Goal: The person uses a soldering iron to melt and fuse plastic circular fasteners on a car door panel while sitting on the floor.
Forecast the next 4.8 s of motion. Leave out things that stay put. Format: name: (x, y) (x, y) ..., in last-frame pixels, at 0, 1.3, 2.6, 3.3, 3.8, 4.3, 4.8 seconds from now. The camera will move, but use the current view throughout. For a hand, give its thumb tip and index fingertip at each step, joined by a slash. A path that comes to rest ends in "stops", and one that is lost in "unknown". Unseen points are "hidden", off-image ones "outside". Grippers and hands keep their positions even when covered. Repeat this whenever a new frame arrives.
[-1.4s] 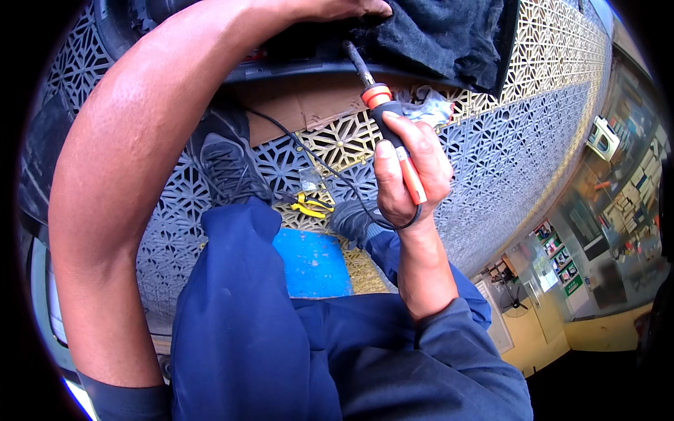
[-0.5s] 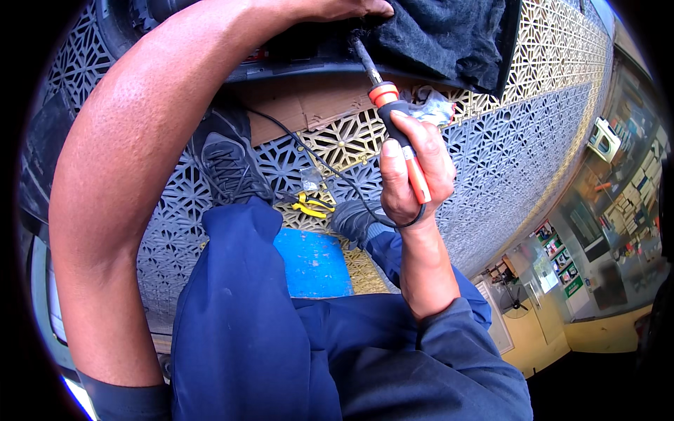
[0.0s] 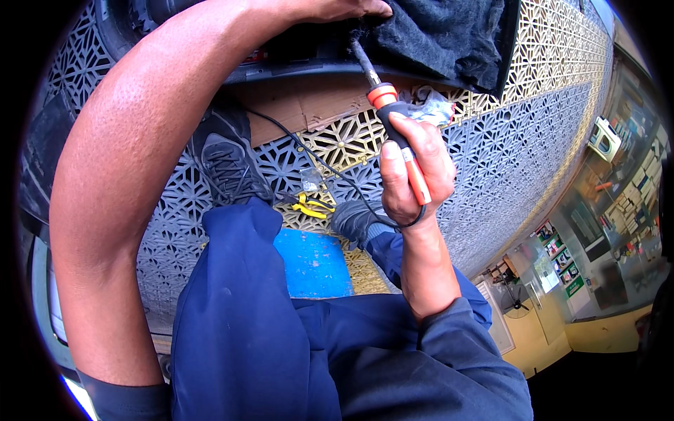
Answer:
orange and black soldering iron: (389, 111) (387, 106) (404, 106) stops
right hand: (387, 142)/(397, 114) (383, 138)/(393, 109) (431, 122)/(418, 103) stops

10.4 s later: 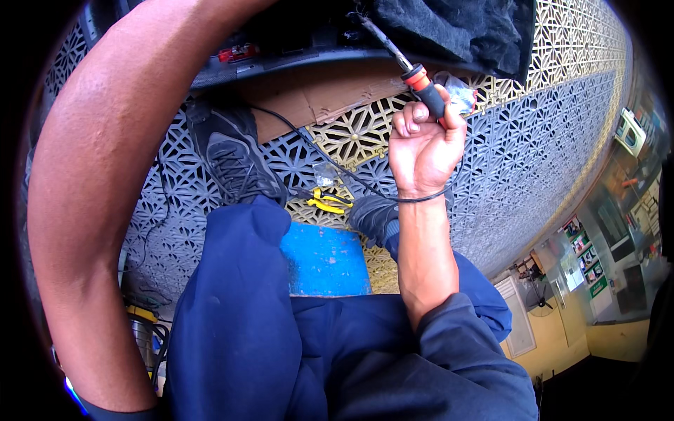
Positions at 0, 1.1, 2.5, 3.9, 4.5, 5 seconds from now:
orange and black soldering iron: (425, 91) (428, 93) (424, 89) (427, 78) (407, 91) (406, 93)
right hand: (456, 107)/(438, 86) (457, 109)/(440, 89) (455, 107)/(439, 86) (440, 106)/(444, 75) (409, 125)/(412, 92) (408, 129)/(411, 96)

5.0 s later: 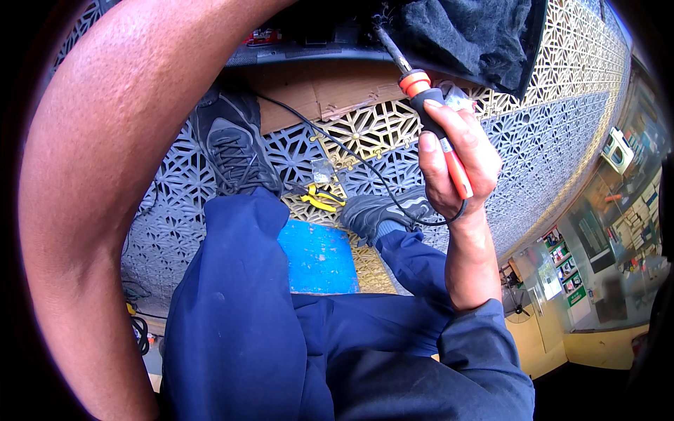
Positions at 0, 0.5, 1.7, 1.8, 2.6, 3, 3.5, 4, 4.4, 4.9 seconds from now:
orange and black soldering iron: (424, 99) (460, 89) (450, 95) stops
right hand: (421, 133)/(430, 103) (490, 111)/(475, 86) (478, 110)/(460, 92) (475, 107)/(459, 89) stops

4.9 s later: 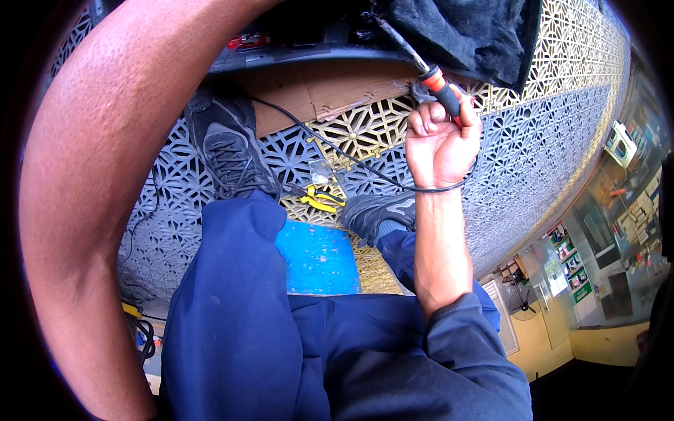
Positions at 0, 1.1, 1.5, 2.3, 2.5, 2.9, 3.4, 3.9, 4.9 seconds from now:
orange and black soldering iron: (442, 93) (439, 89) (426, 87) (421, 90) (437, 94) (448, 98) (436, 98) stops
right hand: (470, 104)/(452, 86) (471, 109)/(454, 86) (447, 113)/(445, 84) (427, 120)/(436, 92) (454, 122)/(452, 95) (477, 114)/(460, 93) (459, 114)/(442, 94) stops

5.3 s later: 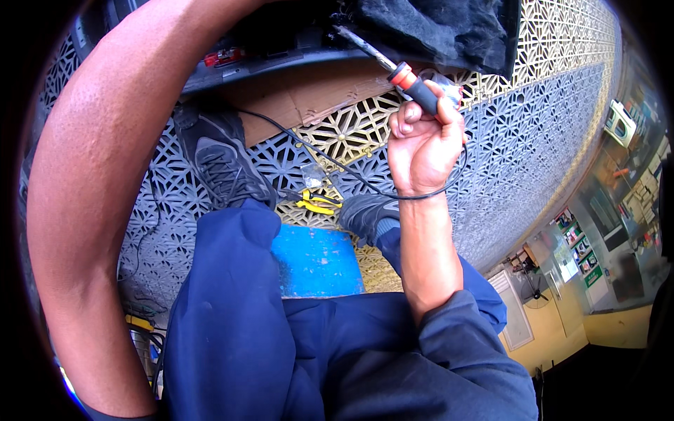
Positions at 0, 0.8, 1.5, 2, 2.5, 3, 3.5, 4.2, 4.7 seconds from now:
orange and black soldering iron: (415, 88) (417, 89) (414, 90) (456, 166) (457, 164) (449, 162) (454, 165) stops
right hand: (450, 102)/(429, 84) (447, 101)/(429, 82) (442, 102)/(427, 88) (447, 185)/(461, 166) (446, 166)/(458, 154) (445, 159)/(453, 150) (331, 177)/(335, 172) (340, 203)/(343, 188) (357, 196)/(355, 182)

